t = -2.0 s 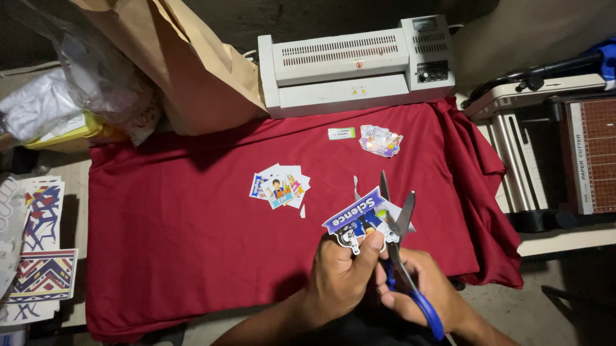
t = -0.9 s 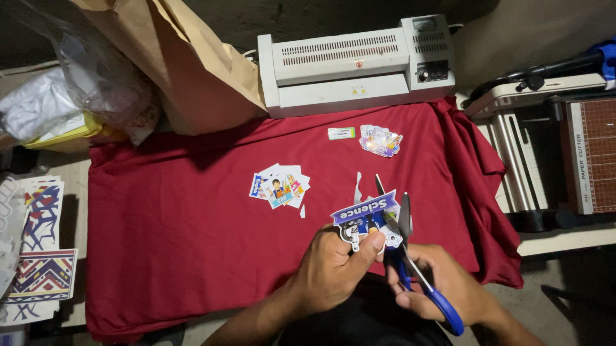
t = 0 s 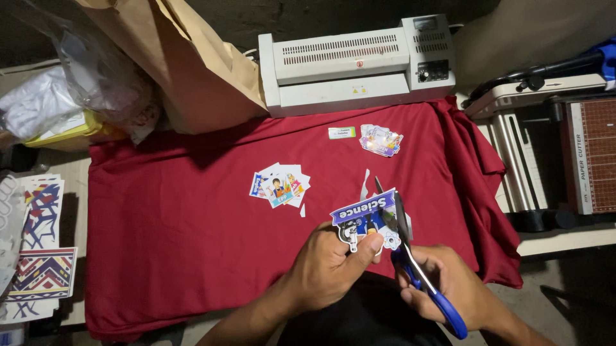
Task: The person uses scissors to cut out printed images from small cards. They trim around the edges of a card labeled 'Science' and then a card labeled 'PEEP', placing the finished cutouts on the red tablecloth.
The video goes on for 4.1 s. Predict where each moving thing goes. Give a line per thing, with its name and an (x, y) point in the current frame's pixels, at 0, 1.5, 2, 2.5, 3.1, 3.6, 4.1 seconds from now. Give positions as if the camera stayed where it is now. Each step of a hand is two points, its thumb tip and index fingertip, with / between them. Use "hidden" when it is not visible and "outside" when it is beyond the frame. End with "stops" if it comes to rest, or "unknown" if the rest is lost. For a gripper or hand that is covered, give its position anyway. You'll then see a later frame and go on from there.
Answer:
Science picture card: (366, 221) (378, 244) (372, 243) (372, 246) (368, 254) (370, 252) (379, 248)
left hand: (378, 238)/(379, 249) (377, 233)/(373, 247) (372, 234)/(368, 245) (374, 237)/(375, 243) (373, 243)/(365, 248) (372, 243)/(365, 248) (373, 229)/(366, 237)
right hand: (405, 297)/(410, 290) (383, 305)/(383, 287) (403, 306)/(406, 296) (401, 308)/(392, 288) (420, 312)/(417, 294) (424, 314)/(416, 295) (401, 305)/(399, 289)

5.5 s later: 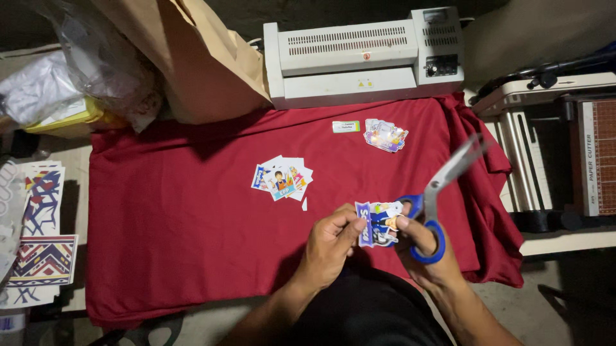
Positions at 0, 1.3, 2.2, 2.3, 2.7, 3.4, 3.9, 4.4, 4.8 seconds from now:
blue-handled scissors: (432, 194) (399, 171) (390, 177) (390, 177) (393, 182) (380, 185) (382, 233) (370, 242) (371, 246)
Science picture card: (379, 224) (351, 176) (338, 150) stops
EPP picture card: (282, 183) (282, 183) (282, 183) (282, 183) (285, 182) (324, 202) (321, 200) (333, 207) (337, 215)
left hand: (363, 222)/(366, 231) (341, 208)/(346, 205) (286, 185)/(269, 165) (287, 185)/(269, 166) (281, 182)/(275, 183) (330, 211)/(336, 213) (335, 211)/(339, 216) (350, 219)/(353, 220) (355, 227)/(358, 240)
right hand: (399, 218)/(396, 214) (371, 188)/(375, 183) (390, 189)/(396, 182) (390, 190)/(395, 183) (392, 193)/(396, 185) (358, 213)/(361, 202) (367, 270)/(366, 257) (360, 286)/(355, 265) (359, 291)/(359, 272)

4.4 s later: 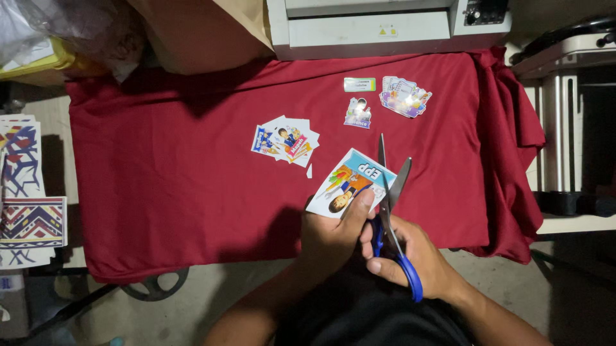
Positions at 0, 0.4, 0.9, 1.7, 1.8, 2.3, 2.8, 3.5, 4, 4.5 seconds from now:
blue-handled scissors: (386, 217) (387, 222) (390, 226) (394, 228) (394, 228) (396, 231) (405, 236) (415, 223) (412, 218) (406, 220)
EPP picture card: (351, 186) (354, 196) (355, 200) (356, 205) (356, 206) (357, 211) (370, 230) (384, 233) (390, 232) (362, 220)
left hand: (367, 194)/(370, 195) (372, 203)/(373, 217) (374, 206)/(374, 221) (377, 209)/(379, 219) (377, 211)/(380, 221) (351, 205)/(352, 212) (369, 219)/(368, 229) (380, 223)/(381, 231) (386, 221)/(391, 233) (365, 212)/(358, 222)
right hand: (370, 266)/(366, 241) (369, 270)/(370, 249) (375, 275)/(372, 250) (379, 272)/(380, 259) (378, 271)/(380, 260) (385, 277)/(387, 261) (391, 283)/(379, 257) (381, 270)/(372, 255) (375, 270)/(368, 252) (392, 262)/(380, 248)

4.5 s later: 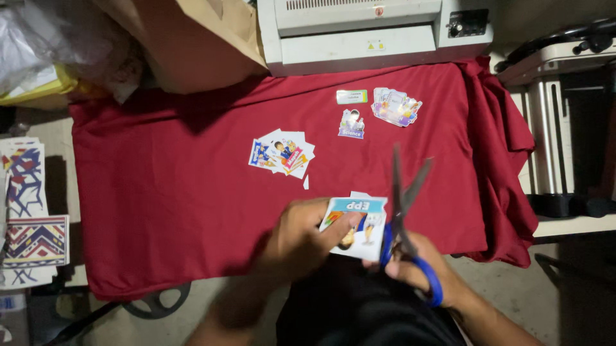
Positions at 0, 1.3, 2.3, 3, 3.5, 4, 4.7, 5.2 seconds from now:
blue-handled scissors: (398, 227) (389, 234) (390, 235) (388, 238) (445, 179) (401, 217) (388, 231) (387, 229)
EPP picture card: (354, 228) (347, 191) (347, 194) (338, 190) (350, 196) (336, 185) (346, 194) (347, 195)
left hand: (357, 220)/(351, 230) (357, 198)/(367, 197) (358, 203)/(369, 199) (349, 199)/(359, 195) (360, 204)/(367, 203) (345, 192)/(353, 192) (356, 202)/(365, 201) (358, 204)/(367, 201)
right hand: (387, 269)/(375, 256) (379, 285)/(382, 268) (380, 274)/(385, 267) (387, 292)/(376, 266) (395, 211)/(404, 199) (387, 259)/(385, 241) (381, 280)/(379, 261) (379, 270)/(384, 263)

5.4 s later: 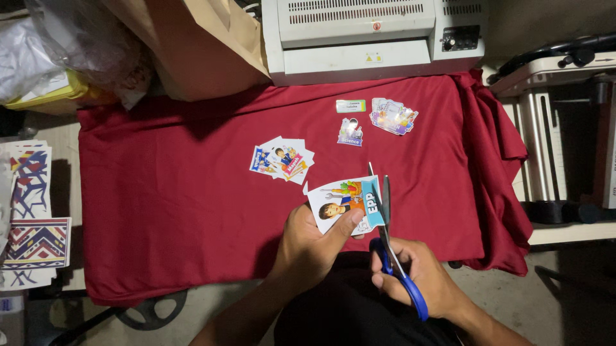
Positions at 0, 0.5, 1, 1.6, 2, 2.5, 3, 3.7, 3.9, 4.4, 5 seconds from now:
blue-handled scissors: (385, 240) (385, 238) (388, 242) (386, 240) (395, 227) (408, 205) (389, 229) (381, 240) stops
EPP picture card: (346, 206) (346, 206) (353, 216) (351, 215) (346, 214) (364, 218) (326, 169) (353, 178) (356, 180) (357, 182) (360, 188)
left hand: (356, 214)/(365, 210) (357, 214)/(365, 212) (361, 226)/(370, 229) (361, 225)/(369, 226) (354, 227)/(357, 225) (353, 216)/(350, 212) (327, 191)/(330, 180) (349, 204)/(353, 190) (351, 206)/(355, 194) (352, 208)/(356, 195) (357, 216)/(361, 201)
right hand: (376, 280)/(381, 274) (375, 279)/(381, 276) (375, 279)/(380, 272) (372, 273)/(379, 272) (385, 267)/(372, 257) (375, 234)/(375, 225) (398, 274)/(371, 263) (370, 291)/(372, 268) (370, 289)/(374, 268) (373, 281)/(381, 274) (373, 286)/(375, 269)

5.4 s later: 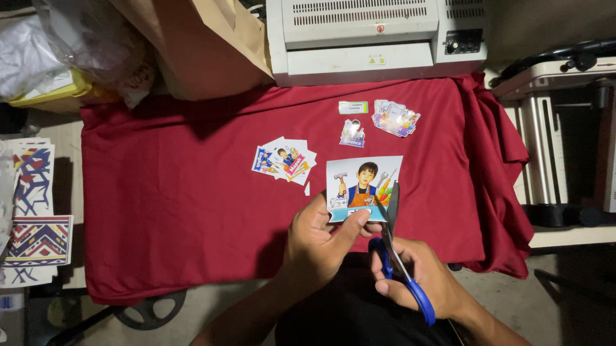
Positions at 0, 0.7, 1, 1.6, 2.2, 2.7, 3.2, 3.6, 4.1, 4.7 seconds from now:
blue-handled scissors: (389, 240) (389, 243) (394, 234) (380, 242) (386, 236) (387, 236) (394, 244) stops
EPP picture card: (363, 189) (362, 193) (343, 171) (353, 176) (350, 193) (351, 197) (355, 197) (364, 199) (361, 208) (363, 214)
left hand: (362, 215)/(367, 203) (361, 216)/(361, 208) (334, 190)/(336, 182) (344, 197)/(346, 191) (361, 220)/(360, 213) (363, 224)/(365, 221) (359, 223)/(359, 212) (356, 221)/(357, 213) (363, 219)/(370, 220) (371, 223)/(375, 222)
right hand: (380, 288)/(380, 273) (379, 295)/(374, 273) (391, 282)/(379, 266) (374, 292)/(372, 276) (376, 284)/(374, 269) (371, 279)/(375, 269) (384, 285)/(388, 276) (401, 292)/(409, 285) (391, 298)/(396, 284) (380, 290)/(383, 277)

